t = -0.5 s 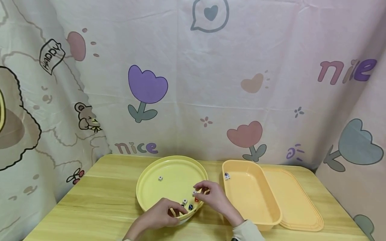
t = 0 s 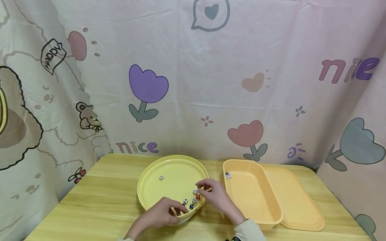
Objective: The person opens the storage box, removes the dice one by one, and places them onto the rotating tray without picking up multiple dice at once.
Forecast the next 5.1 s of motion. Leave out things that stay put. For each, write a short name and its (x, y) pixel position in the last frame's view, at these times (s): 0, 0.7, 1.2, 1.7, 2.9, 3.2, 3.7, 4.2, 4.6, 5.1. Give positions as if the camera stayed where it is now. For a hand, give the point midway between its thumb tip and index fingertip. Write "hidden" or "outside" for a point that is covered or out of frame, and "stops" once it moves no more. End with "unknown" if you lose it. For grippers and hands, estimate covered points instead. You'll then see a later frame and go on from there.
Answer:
white die: (229, 176) (229, 176) (229, 176) (229, 176) (230, 177) (230, 177) (231, 176) (232, 171) (232, 168) (228, 170)
right hand: (193, 190) (190, 189) (203, 165) (223, 162) (228, 181) (228, 182) (229, 181) (229, 175) (228, 172) (224, 173)

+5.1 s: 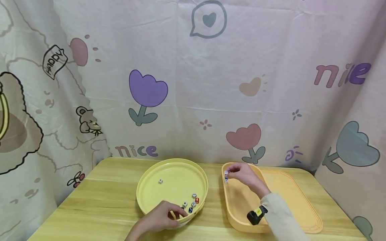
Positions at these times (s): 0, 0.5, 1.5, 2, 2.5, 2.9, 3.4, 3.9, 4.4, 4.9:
white die: (226, 173) (219, 177) (202, 185) (194, 175) stops
right hand: (222, 176) (215, 180) (198, 190) (198, 186) (199, 185) (199, 186) (212, 172) (224, 172) (225, 174) (224, 179)

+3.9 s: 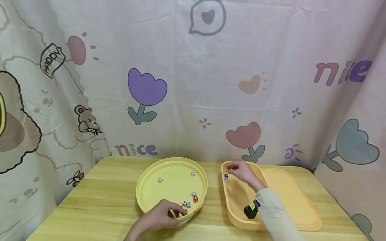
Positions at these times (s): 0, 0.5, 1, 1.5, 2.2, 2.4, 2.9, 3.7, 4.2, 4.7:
blue die: (226, 175) (226, 175) (226, 176) (226, 175) (228, 174) (229, 170) (229, 169) (210, 182) (199, 193) (196, 195)
right hand: (223, 171) (225, 173) (224, 177) (224, 179) (225, 178) (226, 174) (226, 172) (206, 185) (194, 197) (192, 199)

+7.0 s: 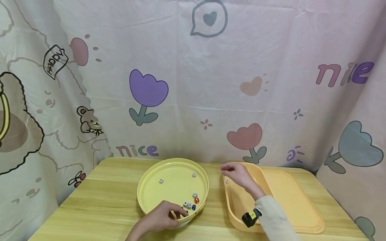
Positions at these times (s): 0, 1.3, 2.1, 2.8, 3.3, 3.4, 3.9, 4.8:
white die: (227, 181) (227, 181) (227, 180) (228, 178) (231, 170) (230, 169) (219, 166) (191, 173)
right hand: (218, 172) (225, 181) (224, 184) (225, 182) (227, 173) (227, 172) (215, 169) (186, 176)

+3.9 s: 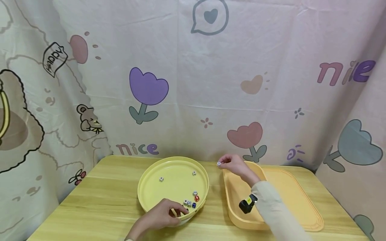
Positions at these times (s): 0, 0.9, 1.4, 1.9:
white die: (219, 164) (191, 171) (191, 175) (192, 187)
right hand: (215, 167) (187, 175) (186, 178) unknown

